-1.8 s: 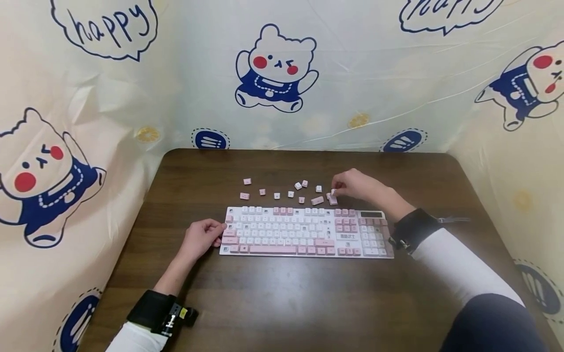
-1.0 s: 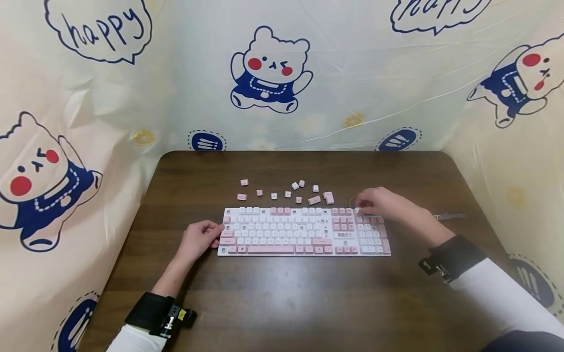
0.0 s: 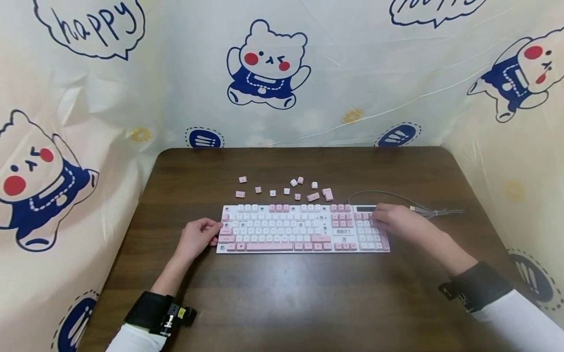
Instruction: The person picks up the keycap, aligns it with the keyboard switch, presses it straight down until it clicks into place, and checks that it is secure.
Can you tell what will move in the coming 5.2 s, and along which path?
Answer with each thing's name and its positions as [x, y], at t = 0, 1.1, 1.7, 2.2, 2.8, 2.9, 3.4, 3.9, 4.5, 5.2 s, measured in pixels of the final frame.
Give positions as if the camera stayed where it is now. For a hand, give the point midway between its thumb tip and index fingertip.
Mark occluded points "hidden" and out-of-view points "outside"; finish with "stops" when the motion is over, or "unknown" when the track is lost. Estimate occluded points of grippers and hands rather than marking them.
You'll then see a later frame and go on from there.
right hand: [364, 225] [366, 229] [367, 228] [366, 224] [365, 224] [364, 224] [366, 222] [367, 219] [366, 220] [342, 206]

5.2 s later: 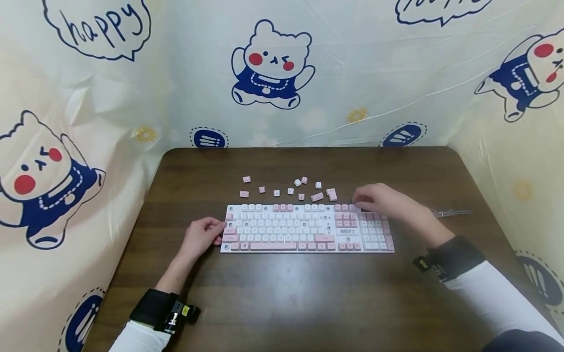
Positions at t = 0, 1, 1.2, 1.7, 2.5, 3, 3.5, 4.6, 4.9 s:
long pink backspace keycap: [317, 197] [314, 199] [313, 198] [316, 198] [327, 206] [324, 214] stops
right hand: [346, 206] [306, 199] [306, 199] [308, 200] [319, 209] [317, 218] stops

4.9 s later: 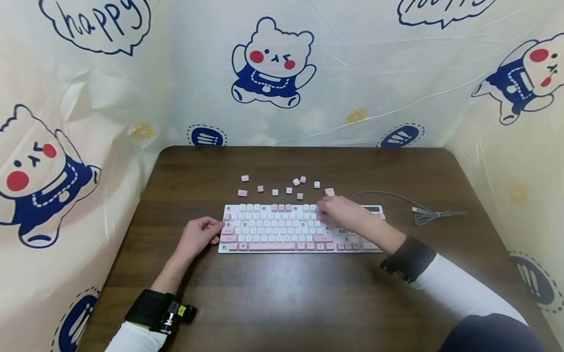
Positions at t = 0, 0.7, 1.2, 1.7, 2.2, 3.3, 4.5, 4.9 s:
large pink enter keycap: [330, 193] [330, 193] [330, 193] [330, 193] [330, 193] [329, 194] [331, 201] [329, 220]
right hand: [312, 218] [311, 219] [311, 218] [314, 218] [328, 202] [321, 195] [322, 204] [320, 222]

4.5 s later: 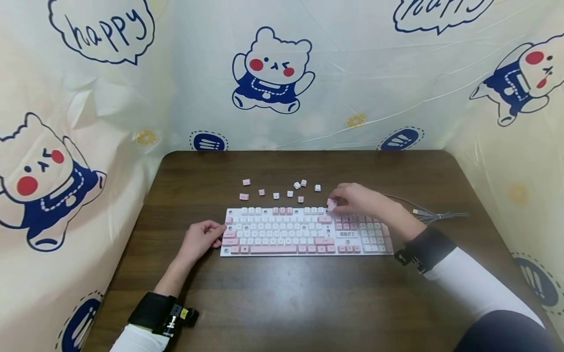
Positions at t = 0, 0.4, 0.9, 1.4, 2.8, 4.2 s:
large pink enter keycap: [331, 204] [330, 224] [329, 229] stops
right hand: [323, 208] [321, 226] [320, 233] [318, 233] [317, 234] [312, 215]

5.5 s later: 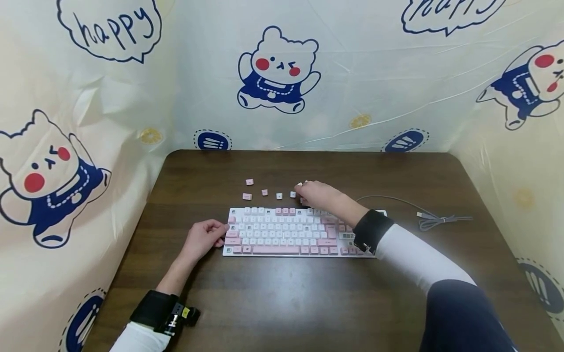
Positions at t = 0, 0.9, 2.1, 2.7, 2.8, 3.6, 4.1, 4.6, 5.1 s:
small pink keycap: [303, 200] [303, 197] [304, 191] hidden hidden hidden hidden [312, 197] [315, 197]
right hand: [291, 200] [293, 198] [313, 197] [293, 199] [294, 200] [298, 199] [301, 198] stops

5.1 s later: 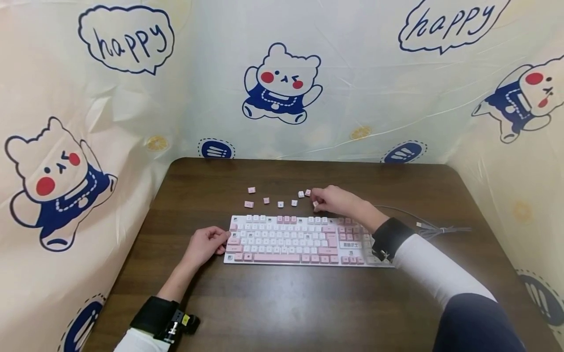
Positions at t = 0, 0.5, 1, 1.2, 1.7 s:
small pink keycap: [316, 204] [329, 206] [348, 234] [352, 245] [353, 249]
right hand: [305, 207] [319, 210] [339, 238] [343, 247] [349, 251]

